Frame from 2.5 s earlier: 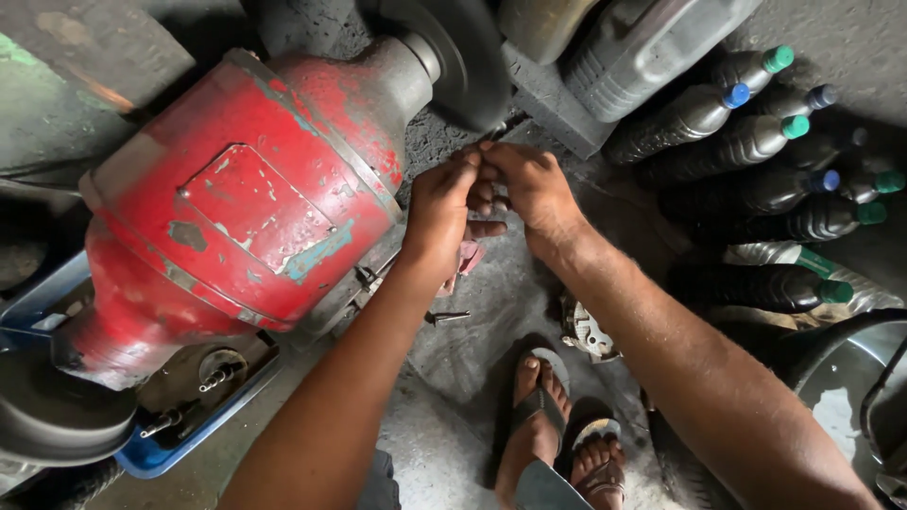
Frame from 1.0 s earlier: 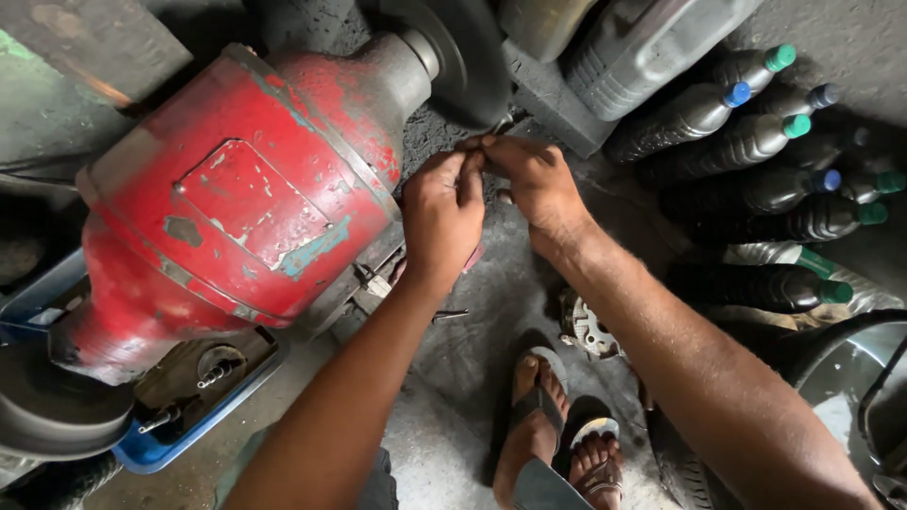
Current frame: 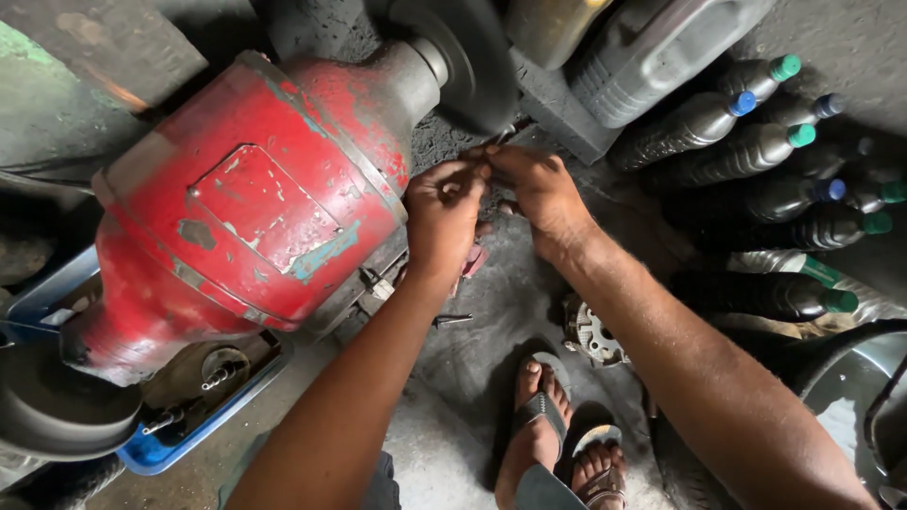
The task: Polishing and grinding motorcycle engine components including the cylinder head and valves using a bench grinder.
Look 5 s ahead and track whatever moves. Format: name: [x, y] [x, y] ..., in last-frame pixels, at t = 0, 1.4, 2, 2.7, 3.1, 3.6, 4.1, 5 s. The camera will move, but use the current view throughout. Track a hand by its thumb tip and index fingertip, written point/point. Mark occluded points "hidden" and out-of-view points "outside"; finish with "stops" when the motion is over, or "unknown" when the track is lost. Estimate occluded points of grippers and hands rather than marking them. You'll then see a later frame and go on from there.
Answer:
steel engine valve: [499, 140] [485, 161] [477, 152] [476, 153] [475, 151] [483, 162] [480, 155] [477, 152]
left hand: [483, 169]/[489, 164] [471, 185]/[469, 177] [464, 183]/[470, 179] [467, 186]/[472, 173] [465, 186]/[471, 174] [470, 176]/[474, 166] [460, 191]/[466, 182] [466, 188]/[471, 173]
right hand: [493, 152]/[476, 155] [482, 182]/[484, 172] [476, 166]/[472, 167] [477, 166]/[473, 168] [475, 163]/[471, 166] [479, 178]/[478, 174] [476, 165]/[474, 172] [475, 160]/[470, 165]

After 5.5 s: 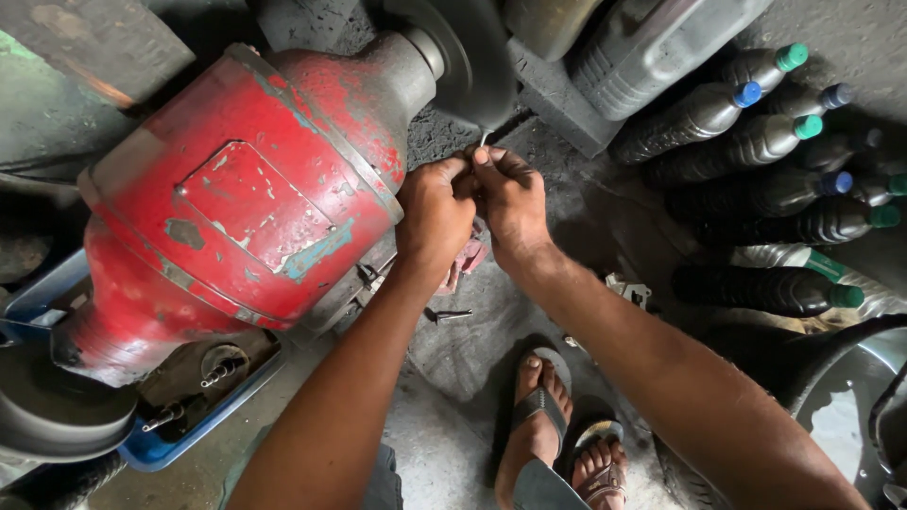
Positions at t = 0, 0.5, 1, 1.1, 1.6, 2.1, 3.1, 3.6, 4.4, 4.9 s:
steel engine valve: [482, 143] [496, 154] [486, 147] [484, 144] [484, 142] [484, 141] [487, 140] [487, 139] [570, 218] [622, 288]
left hand: [470, 178]/[475, 163] [482, 172]/[481, 159] [471, 174]/[473, 177] [471, 173]/[472, 174] [470, 174]/[476, 165] [471, 174]/[479, 161] [479, 164]/[479, 165] [484, 166]/[476, 167] [554, 224]/[543, 209] [472, 307]/[474, 303]
right hand: [480, 151]/[469, 156] [493, 166]/[484, 165] [481, 157]/[475, 163] [479, 155]/[477, 158] [479, 150]/[477, 156] [481, 149]/[475, 158] [486, 146]/[472, 151] [487, 147]/[471, 151] [557, 233]/[574, 208] [610, 305]/[611, 287]

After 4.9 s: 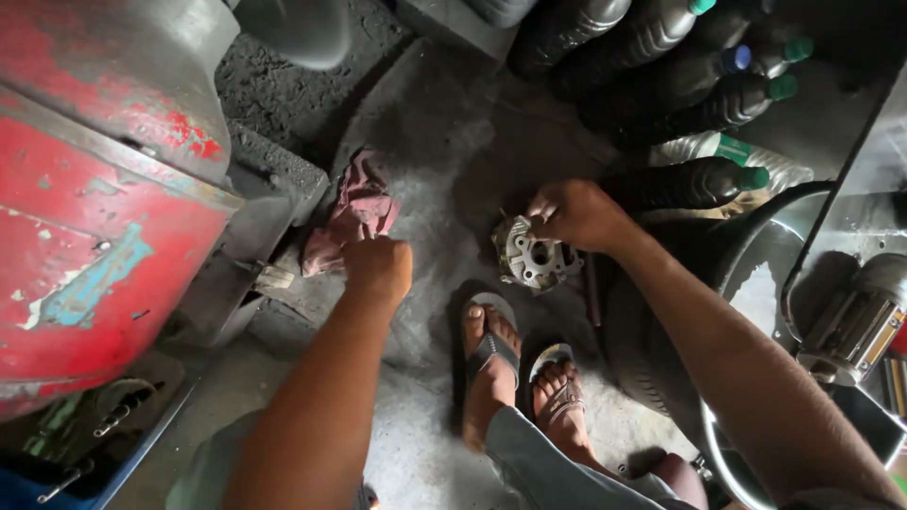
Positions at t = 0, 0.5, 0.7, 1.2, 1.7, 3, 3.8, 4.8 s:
steel engine valve: hidden hidden hidden [427, 243] [400, 166] [304, 131] [275, 95] [289, 108]
left hand: [393, 272]/[396, 267] [379, 260]/[375, 256] [378, 269]/[374, 267] [404, 260]/[399, 254] [412, 164]/[404, 155] [303, 153]/[311, 155] [274, 131]/[288, 132] [285, 121]/[318, 161]
right hand: [534, 236]/[534, 215] [531, 240]/[533, 226] [523, 247]/[527, 230] [506, 207]/[516, 202] [448, 188]/[429, 190] [323, 129]/[313, 139] [286, 101]/[281, 106] [310, 113]/[290, 124]

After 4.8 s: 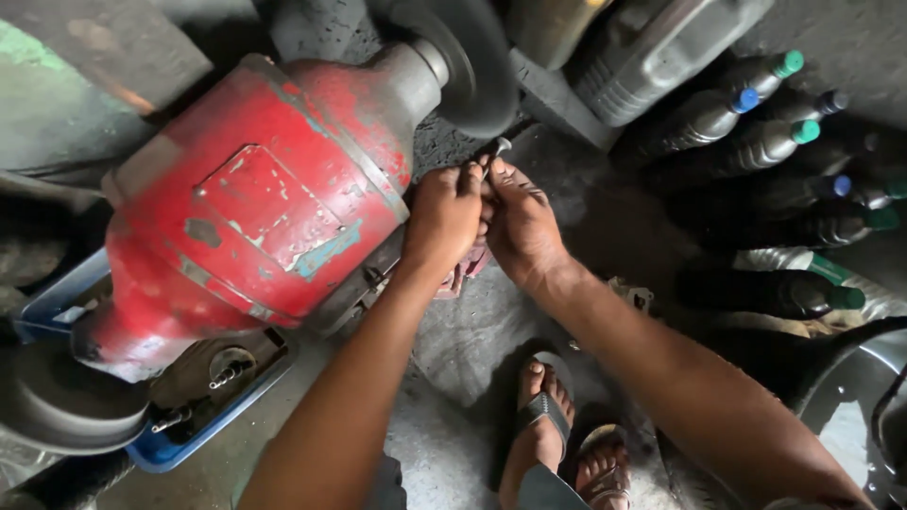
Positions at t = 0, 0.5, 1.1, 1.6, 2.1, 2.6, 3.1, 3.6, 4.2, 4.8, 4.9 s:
left hand: [478, 165]/[488, 197] [481, 164]/[479, 187] [484, 161]/[483, 173] [485, 163]/[481, 175] [487, 162]/[483, 167] [482, 154]/[496, 178] [481, 160]/[493, 185] [484, 156]/[481, 179] [489, 161]/[486, 172] [474, 160]/[498, 196] [480, 161]/[500, 193]
right hand: [500, 164]/[484, 168] [491, 156]/[483, 165] [495, 150]/[485, 161] [499, 149]/[487, 158] [501, 148]/[487, 156] [505, 160]/[486, 165] [494, 150]/[485, 165] [495, 145]/[487, 154] [499, 147]/[489, 154] [502, 149]/[493, 176] [496, 148]/[495, 184]

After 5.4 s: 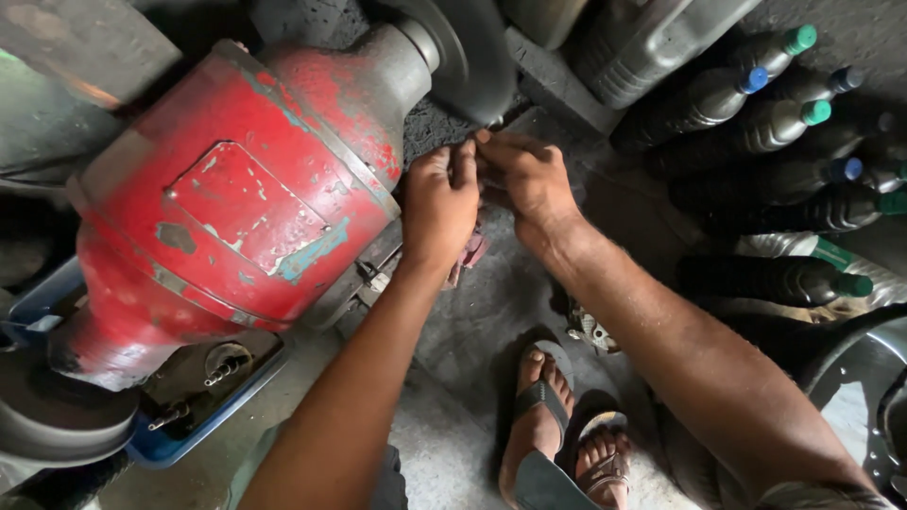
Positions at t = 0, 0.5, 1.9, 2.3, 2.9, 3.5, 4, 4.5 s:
left hand: [471, 145]/[482, 171] [481, 151]/[470, 160] [481, 146]/[472, 162] [489, 147]/[482, 153] [474, 145]/[490, 172] [484, 160]/[476, 163] [475, 145]/[495, 169] [475, 149]/[471, 160]
right hand: [483, 131]/[475, 137] [488, 131]/[478, 136] [490, 132]/[478, 138] [505, 129]/[489, 141] [483, 130]/[477, 150] [500, 129]/[487, 136] [488, 132]/[478, 147] [494, 139]/[481, 134]

